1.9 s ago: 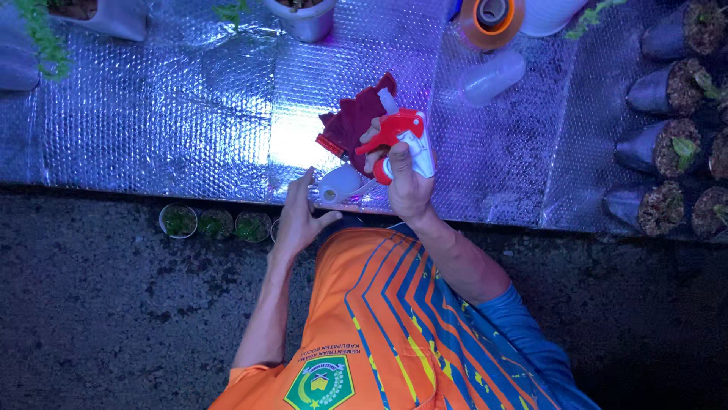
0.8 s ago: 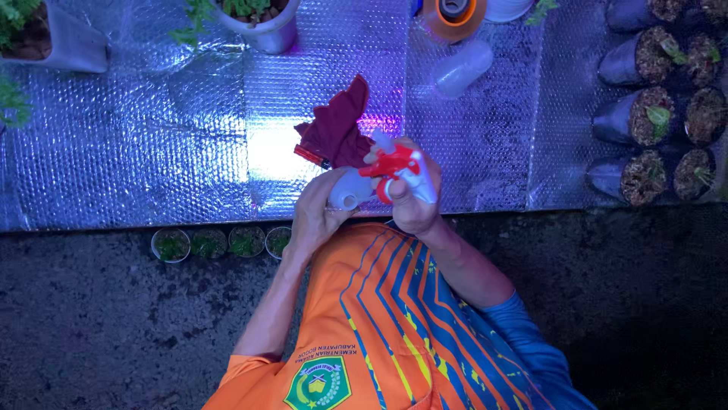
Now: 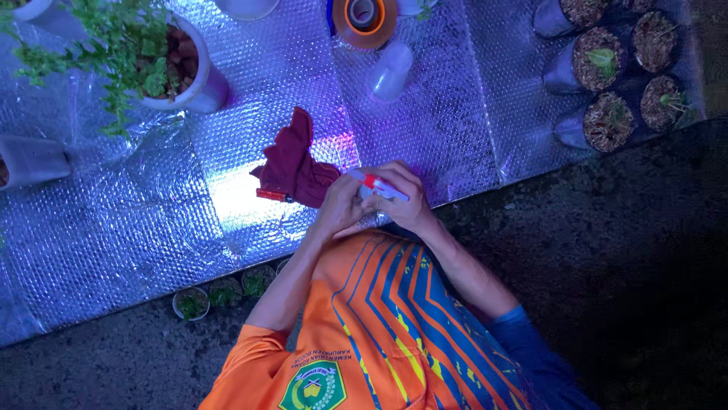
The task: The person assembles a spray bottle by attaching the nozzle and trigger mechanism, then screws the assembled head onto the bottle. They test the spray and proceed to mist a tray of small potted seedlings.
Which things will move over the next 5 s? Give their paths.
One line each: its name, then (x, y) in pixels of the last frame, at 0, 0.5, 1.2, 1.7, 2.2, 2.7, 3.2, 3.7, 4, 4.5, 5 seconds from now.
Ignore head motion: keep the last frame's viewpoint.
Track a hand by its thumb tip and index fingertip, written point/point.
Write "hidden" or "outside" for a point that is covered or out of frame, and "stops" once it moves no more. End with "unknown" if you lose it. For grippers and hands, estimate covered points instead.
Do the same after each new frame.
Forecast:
red and white trigger spray head: (380, 186) (370, 174) (370, 177) (370, 177) (371, 179) (370, 179) (371, 179) (371, 181) (438, 163) (509, 176) (524, 177)
translucent white plastic bottle: (366, 198) (375, 193) (374, 195) (374, 193) (369, 193) (367, 192) (368, 193) (393, 190) (409, 188) (469, 201) (488, 201)
left hand: (386, 198)/(379, 171) (366, 194)/(355, 145) (361, 181)/(361, 170) (363, 181)/(361, 169) (363, 180)/(362, 170) (363, 180)/(362, 170) (361, 183)/(362, 172) (361, 184)/(358, 149) (423, 212)/(404, 155) (475, 227)/(484, 179) (487, 226)/(493, 185)
right hand: (361, 202)/(367, 172) (372, 190)/(372, 168) (364, 192)/(369, 165) (367, 197)/(374, 162) (359, 191)/(363, 165) (355, 194)/(371, 159) (363, 192)/(363, 167) (358, 182)/(357, 144) (419, 150)/(432, 138) (491, 156)/(498, 163) (507, 157)/(503, 168)

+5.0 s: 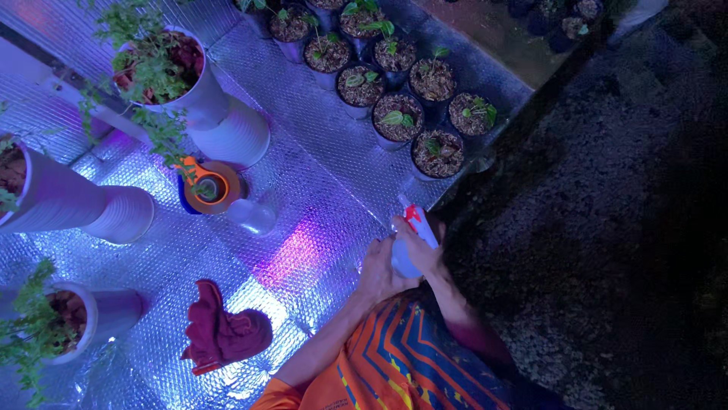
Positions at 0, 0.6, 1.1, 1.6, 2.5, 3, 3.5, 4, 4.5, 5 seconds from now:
red and white trigger spray head: (417, 222) (425, 215) (418, 219) (415, 215) (422, 221) (427, 203) (429, 202) (409, 239) (412, 236) (407, 240)
translucent white plastic bottle: (405, 257) (417, 245) (417, 250) (413, 250) (417, 256) (410, 244) (413, 242) (413, 271) (416, 273) (410, 273)
left hand: (420, 278)/(402, 240) (430, 263)/(411, 231) (428, 266)/(406, 223) (427, 270)/(403, 231) (428, 279)/(404, 239) (429, 268)/(393, 231) (434, 265)/(405, 228) (421, 291)/(405, 233) (425, 290)/(411, 237) (417, 294)/(408, 237)
right hand: (392, 216)/(398, 225) (401, 213)/(407, 214) (398, 224)/(401, 220) (395, 228)/(396, 213) (400, 226)/(395, 208) (400, 201)/(395, 199) (407, 204)/(408, 197) (407, 259)/(401, 230) (406, 259)/(403, 230) (400, 269)/(392, 239)

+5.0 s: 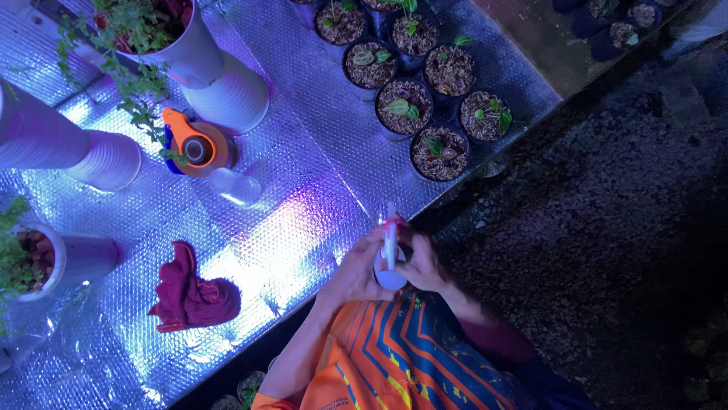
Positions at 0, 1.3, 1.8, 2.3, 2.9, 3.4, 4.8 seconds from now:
red and white trigger spray head: (391, 238) (331, 234) (324, 235) (310, 238) (315, 235) (316, 236) (325, 231)
translucent white plastic bottle: (389, 271) hidden hidden hidden hidden hidden (325, 255)
small red nozzle cap: hidden (282, 249) (276, 231) (282, 185) (282, 214) (291, 216) (297, 209)
left hand: (393, 293)/(394, 234) (272, 248)/(282, 235) (265, 227)/(275, 217) (274, 175)/(290, 170) (274, 210)/(280, 202) (286, 211)/(287, 200) (280, 190)/(276, 182)
right hand: (378, 266)/(375, 235) (305, 232)/(315, 233) (300, 242)/(306, 235) (291, 248)/(299, 228) (294, 241)/(301, 237) (295, 242)/(302, 237) (301, 235)/(306, 229)

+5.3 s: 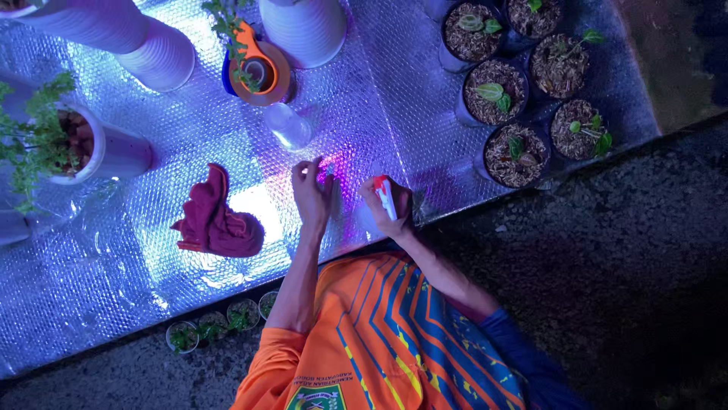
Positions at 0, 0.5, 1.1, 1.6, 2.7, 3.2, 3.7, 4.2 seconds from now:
red and white trigger spray head: (386, 195) (359, 199) (362, 194) (362, 196) (363, 193) (366, 193) (375, 183) (379, 182)
small red nozzle cap: (322, 174) (327, 176) (345, 165) (344, 173) (349, 167) (354, 167) (365, 154) (369, 155)
left hand: (331, 168)/(322, 147) (321, 160)/(324, 156) (339, 162)/(341, 150) (341, 162)/(340, 158) (349, 165)/(351, 138) (344, 161)/(356, 145) (354, 188)/(356, 165) (348, 158)/(362, 155)
right hand: (358, 185)/(361, 184) (338, 194)/(341, 193) (341, 189)/(345, 186) (340, 190)/(344, 187) (341, 192)/(348, 183) (344, 185)/(352, 184) (355, 172)/(354, 162) (355, 171)/(362, 175)

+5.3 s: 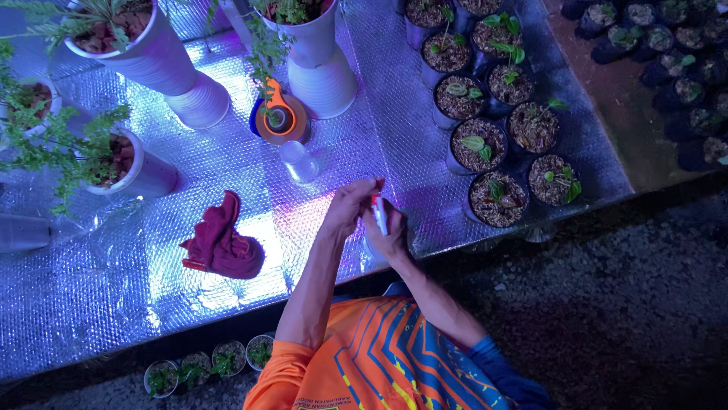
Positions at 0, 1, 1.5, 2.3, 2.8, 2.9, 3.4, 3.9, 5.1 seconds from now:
red and white trigger spray head: (380, 213) (322, 234) (292, 232) (267, 254) (273, 246) (282, 245) (274, 256) (285, 251) (279, 250)
small red nozzle cap: (377, 190) (313, 216) (277, 210) (252, 235) (258, 223) (267, 222) (263, 232) (272, 228) (269, 226)
left hand: (379, 169)/(389, 176) (308, 198)/(318, 194) (258, 209)/(287, 204) (245, 226)/(265, 222) (241, 231)/(268, 228) (248, 230)/(270, 228) (256, 221)/(268, 205) (249, 219)/(272, 213) (245, 214)/(282, 215)
right hand: (359, 200)/(365, 196) (296, 229)/(304, 216) (267, 231)/(276, 225) (241, 256)/(254, 251) (249, 242)/(257, 238) (256, 236)/(264, 237) (251, 251)/(261, 248) (259, 240)/(271, 244) (253, 241)/(262, 239)

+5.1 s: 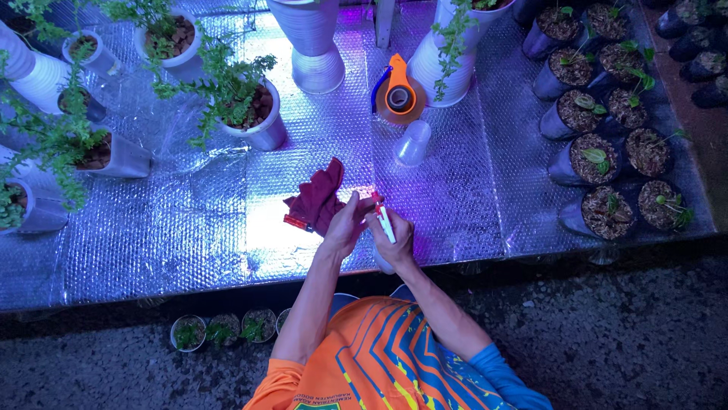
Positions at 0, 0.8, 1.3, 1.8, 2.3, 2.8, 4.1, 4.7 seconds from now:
red and white trigger spray head: (384, 222) (383, 221) (376, 224) (386, 221) (381, 226) (378, 227) (384, 225) (440, 244)
translucent white plastic bottle: (384, 260) (384, 260) (381, 262) (384, 261) (382, 264) (379, 267) (379, 264) (421, 264)
small red nozzle cap: (377, 198) (377, 195) (369, 201) (378, 196) (374, 202) (371, 201) (377, 201) (438, 217)
left hand: (357, 182)/(386, 190) (349, 171)/(389, 180) (370, 184)/(391, 194) (357, 183)/(381, 193) (361, 180)/(384, 184) (366, 178)/(377, 198) (354, 187)/(381, 195) (437, 288)/(425, 218)
right hand: (363, 209)/(367, 209) (360, 210)/(366, 206) (355, 214)/(363, 211) (363, 207)/(368, 205) (359, 212)/(365, 211) (357, 217)/(363, 211) (363, 212)/(366, 209) (424, 229)/(424, 227)

